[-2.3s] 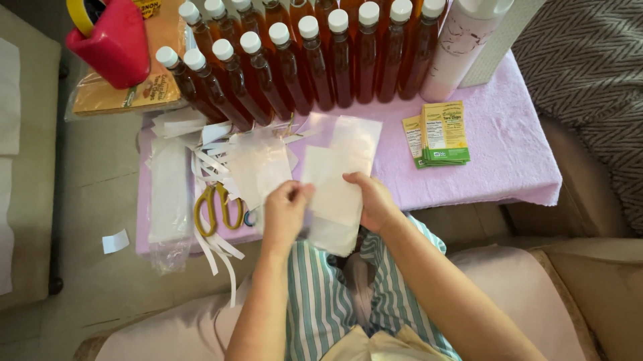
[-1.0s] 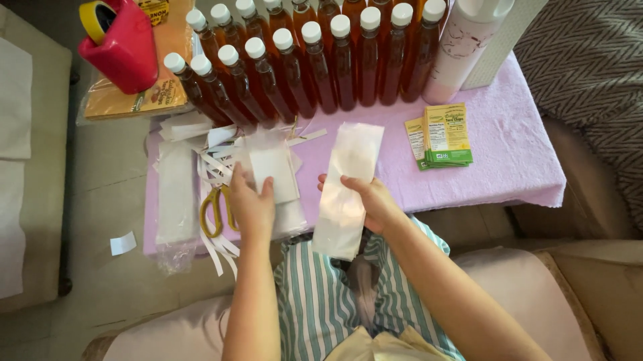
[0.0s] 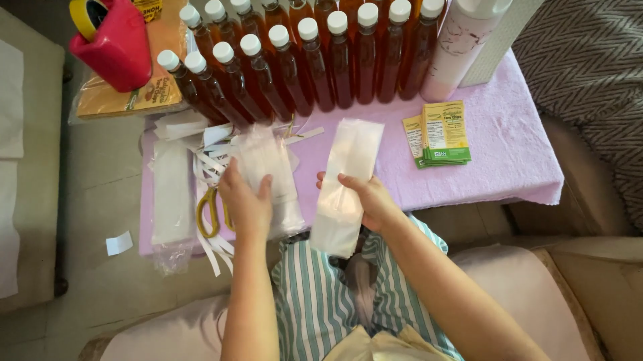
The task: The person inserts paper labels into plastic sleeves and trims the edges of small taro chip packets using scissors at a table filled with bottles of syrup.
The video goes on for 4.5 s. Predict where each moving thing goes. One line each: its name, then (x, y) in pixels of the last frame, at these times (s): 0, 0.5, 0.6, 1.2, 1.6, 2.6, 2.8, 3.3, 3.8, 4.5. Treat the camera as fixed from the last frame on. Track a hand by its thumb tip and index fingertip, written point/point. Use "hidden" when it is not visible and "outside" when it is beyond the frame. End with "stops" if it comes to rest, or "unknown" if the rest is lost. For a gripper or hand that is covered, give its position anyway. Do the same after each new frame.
left hand: (268, 179)/(232, 160) (323, 191)/(317, 203) (316, 190)/(314, 198) (337, 197)/(321, 197) (305, 185)/(302, 191) (298, 185)/(296, 187) (261, 178)/(254, 174) (329, 193)/(318, 204) (268, 177)/(261, 178) (313, 188)/(310, 195)
right hand: (332, 171)/(334, 167) (340, 170)/(343, 170) (341, 168)/(341, 170) (327, 170)/(332, 168) (350, 161)/(340, 167) (348, 163)/(339, 172) (340, 159)/(333, 167) (347, 162)/(338, 171) (341, 157)/(332, 169) (351, 160)/(337, 171)

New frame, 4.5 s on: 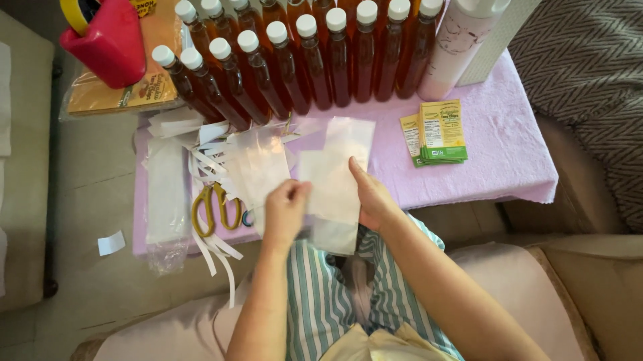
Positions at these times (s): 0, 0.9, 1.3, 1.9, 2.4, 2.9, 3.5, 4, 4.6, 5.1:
left hand: (309, 185)/(307, 192) (313, 185)/(310, 197) (285, 175)/(258, 169) (298, 178)/(293, 187) (332, 190)/(316, 191) (277, 171)/(274, 175) (322, 183)/(316, 192) (277, 175)/(248, 165) (297, 174)/(295, 178) (329, 185)/(317, 190)

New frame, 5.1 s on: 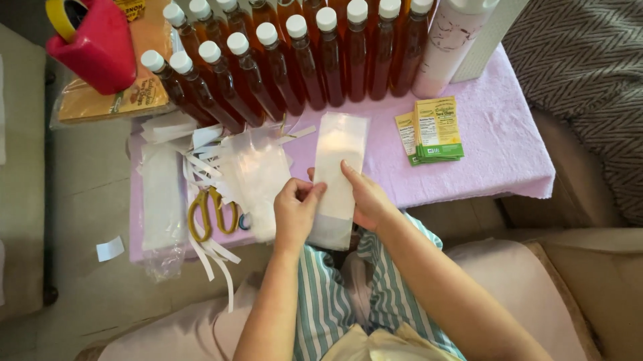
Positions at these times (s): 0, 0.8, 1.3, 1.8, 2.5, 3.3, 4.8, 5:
left hand: (325, 186)/(313, 191) (314, 183)/(304, 181) (320, 182)/(314, 191) (298, 178)/(283, 171) (277, 170)/(276, 170) (317, 180)/(312, 190) (301, 170)/(296, 169) (302, 170)/(295, 170)
right hand: (335, 159)/(324, 165) (336, 158)/(324, 162) (345, 159)/(334, 164) (341, 156)/(328, 161) (345, 163)/(336, 168) (341, 161)/(330, 168) stops

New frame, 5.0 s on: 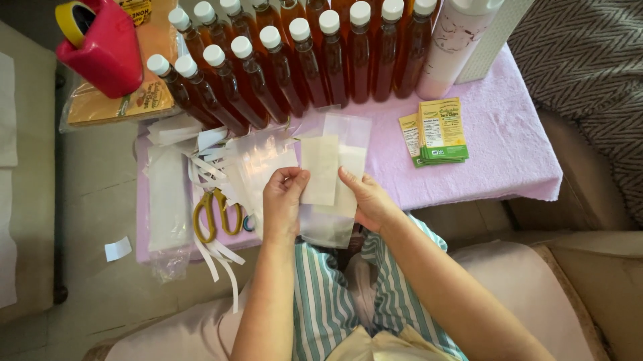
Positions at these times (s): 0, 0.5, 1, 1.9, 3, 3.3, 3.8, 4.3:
stack of clear plastic sleeves with white labels: (337, 180) (339, 178) (342, 178) (342, 178) (254, 190) (251, 193) (252, 188) (278, 175)
left hand: (306, 172)/(299, 171) (309, 171)/(305, 175) (269, 168)/(263, 162) (277, 173)/(273, 190) (258, 208)/(233, 197) (255, 205)/(231, 201) (263, 204)/(242, 198) (276, 222)/(266, 209)
right hand: (333, 164)/(328, 169) (326, 167)/(327, 168) (339, 160)/(341, 168) (341, 159)/(343, 161) (277, 198)/(292, 164) (278, 207)/(289, 170) (279, 207)/(287, 174) (280, 193)/(297, 154)

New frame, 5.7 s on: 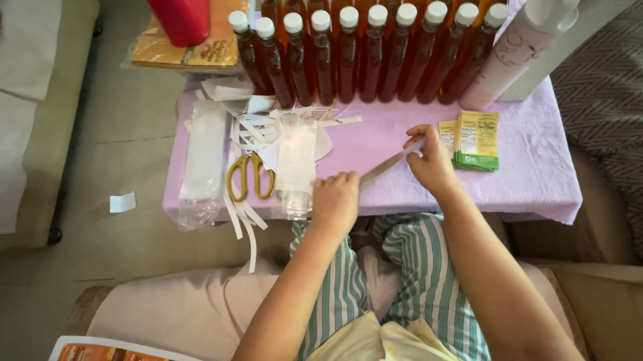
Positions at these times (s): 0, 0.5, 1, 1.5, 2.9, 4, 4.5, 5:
stack of clear plastic sleeves with white labels: (387, 164) (293, 158) stops
yellow-handled scissors: (250, 162) (250, 162) (250, 162) (250, 162) (250, 162) (245, 179) (229, 203) (322, 138)
yellow and green taro chips label: hidden hidden hidden hidden (493, 148) (391, 185) (384, 193) (396, 156)
stack of yellow and green taro chips labels: (474, 140) (474, 140) (474, 140) (462, 139) (493, 153) stops
left hand: (358, 191)/(358, 185) (294, 172)/(283, 163) (297, 170)/(287, 151) (405, 146)/(407, 141) (318, 146)/(318, 139) (257, 214)/(233, 191) (244, 249)/(225, 202) (365, 158)/(329, 126)
right hand: (412, 157)/(410, 134) (405, 139)/(416, 118) (437, 139)/(445, 123) (443, 152)/(484, 124) (492, 150)/(523, 132) (395, 195)/(409, 157) (396, 199)/(405, 163) (410, 157)/(438, 111)

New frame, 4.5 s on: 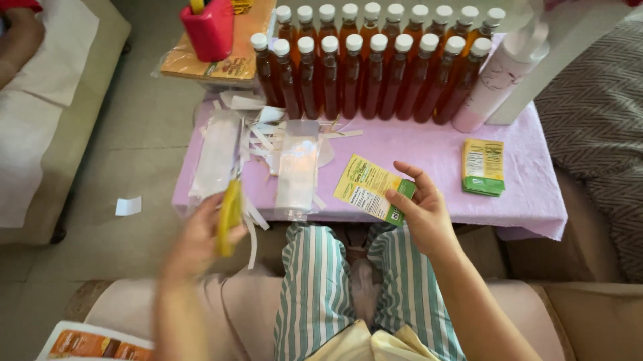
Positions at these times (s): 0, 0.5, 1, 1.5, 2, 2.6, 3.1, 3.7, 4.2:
yellow-handled scissors: (233, 196) (323, 140) (358, 112) (370, 142) stops
yellow and green taro chips label: (375, 190) (387, 156) (424, 91) stops
left hand: (244, 233)/(230, 191) (358, 156)/(329, 128) (382, 114)/(367, 88) (377, 146)/(366, 116) (376, 148)/(366, 118) (376, 148)/(366, 118) (376, 147)/(367, 122) (376, 149)/(368, 127) (376, 147)/(368, 128)
right hand: (385, 195)/(395, 164) (399, 157)/(425, 119) (397, 97)/(398, 102) (399, 95)/(397, 95) (397, 95)/(396, 93) stops

